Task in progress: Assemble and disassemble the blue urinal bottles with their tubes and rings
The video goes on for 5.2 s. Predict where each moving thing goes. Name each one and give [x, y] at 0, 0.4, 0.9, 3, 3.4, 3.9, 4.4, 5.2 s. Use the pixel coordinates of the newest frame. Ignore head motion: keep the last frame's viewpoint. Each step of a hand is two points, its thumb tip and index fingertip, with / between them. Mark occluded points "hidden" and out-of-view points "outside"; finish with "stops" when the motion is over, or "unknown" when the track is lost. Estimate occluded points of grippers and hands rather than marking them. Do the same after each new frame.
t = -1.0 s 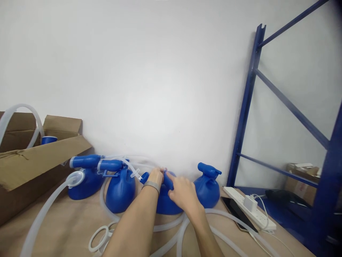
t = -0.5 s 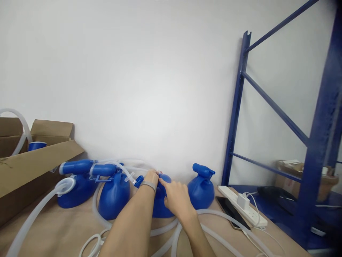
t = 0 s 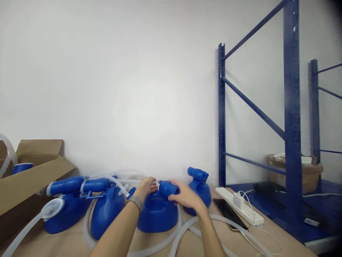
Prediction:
blue funnel cup: [168, 190] [168, 191] [171, 199] [220, 191] [151, 202] [154, 185] [158, 175] [158, 179]
right hand: [170, 198]/[166, 181] [173, 201]/[167, 182] [169, 208]/[169, 187] [209, 169]/[215, 161] [152, 178]/[159, 176] [158, 179]/[164, 173] [162, 172]/[170, 171] [164, 177]/[168, 164]

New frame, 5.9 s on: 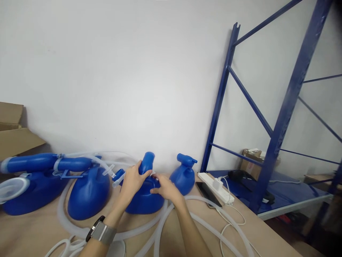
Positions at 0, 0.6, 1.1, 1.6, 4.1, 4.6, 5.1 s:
blue urinal bottle: [145, 200] [145, 200] [145, 200] [145, 200] [156, 183] [160, 168] [157, 182]
blue funnel cup: [146, 164] [143, 169] [144, 171] [149, 173] [168, 163] [175, 155] [167, 163]
translucent corrugated tube: [123, 236] [123, 236] [123, 236] [123, 236] [122, 233] [92, 248] hidden
left hand: [149, 169]/[142, 162] [145, 170]/[139, 177] [145, 185]/[145, 161] [143, 189]/[146, 163] [140, 210]/[138, 201] [157, 217]/[156, 201] unknown
right hand: [151, 190]/[150, 176] [149, 185]/[149, 181] [148, 187]/[148, 181] [151, 186]/[152, 180] [162, 170]/[165, 171] [168, 162]/[171, 162] [161, 171]/[164, 172]

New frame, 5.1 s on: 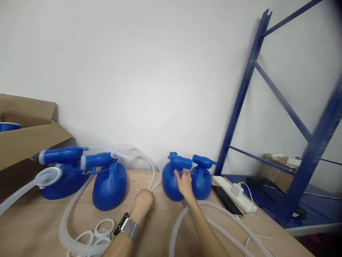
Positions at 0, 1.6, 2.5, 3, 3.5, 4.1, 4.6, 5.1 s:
blue urinal bottle: [173, 181] [176, 189] stops
blue funnel cup: [98, 160] [97, 147] [171, 153] [158, 163] [188, 154] [184, 165] [157, 167] [145, 159]
translucent white lid: [83, 163] [81, 147] [163, 139] [149, 143] [109, 152] [108, 218] hidden hidden
white plastic ring: hidden hidden hidden hidden [181, 134] [183, 159] [147, 153] [119, 146]
right hand: [175, 171]/[179, 172] [170, 179]/[169, 173] [160, 161]/[172, 141] [148, 182]/[151, 159] [171, 173]/[174, 155] [165, 177]/[171, 154] [141, 187]/[153, 154] [171, 160]/[160, 167]

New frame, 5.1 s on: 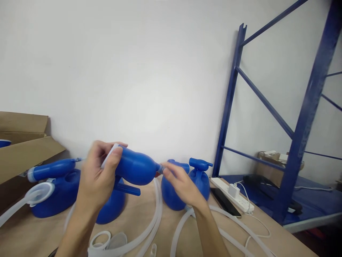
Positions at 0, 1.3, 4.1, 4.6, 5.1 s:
blue funnel cup: [136, 167] [150, 167] [96, 170] [114, 174] [109, 182]
white plastic ring: [111, 156] [108, 202] [109, 228] stops
translucent corrugated tube: [123, 249] [123, 249] [123, 249] [123, 249] [109, 235]
left hand: [118, 145]/[114, 152] [123, 188]/[113, 192] [105, 158]/[81, 164] [112, 165]/[105, 175] [102, 161]/[87, 169]
right hand: [162, 166]/[153, 174] [170, 157]/[167, 163] [139, 239]/[133, 204] [108, 227]/[121, 192] [135, 249]/[133, 234]

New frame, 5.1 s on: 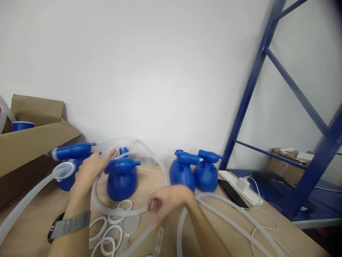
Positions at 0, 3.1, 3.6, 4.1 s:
blue urinal bottle: [122, 182] [139, 190] [138, 189] [136, 189]
blue funnel cup: [122, 166] [147, 174] stops
left hand: [115, 147]/[102, 153] [132, 158]/[129, 160] [133, 157]/[129, 158] [129, 153]/[127, 155]

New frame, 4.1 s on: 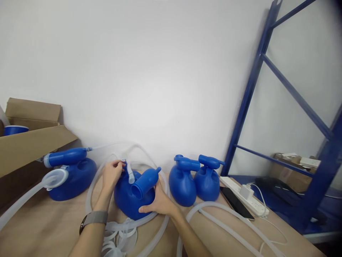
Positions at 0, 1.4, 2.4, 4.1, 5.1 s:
blue funnel cup: [146, 183] [154, 183] [157, 177] stops
left hand: [126, 159]/[124, 160] [123, 162]/[117, 168] [122, 164]/[118, 169] [122, 163]/[116, 173] [108, 182]/[104, 184]

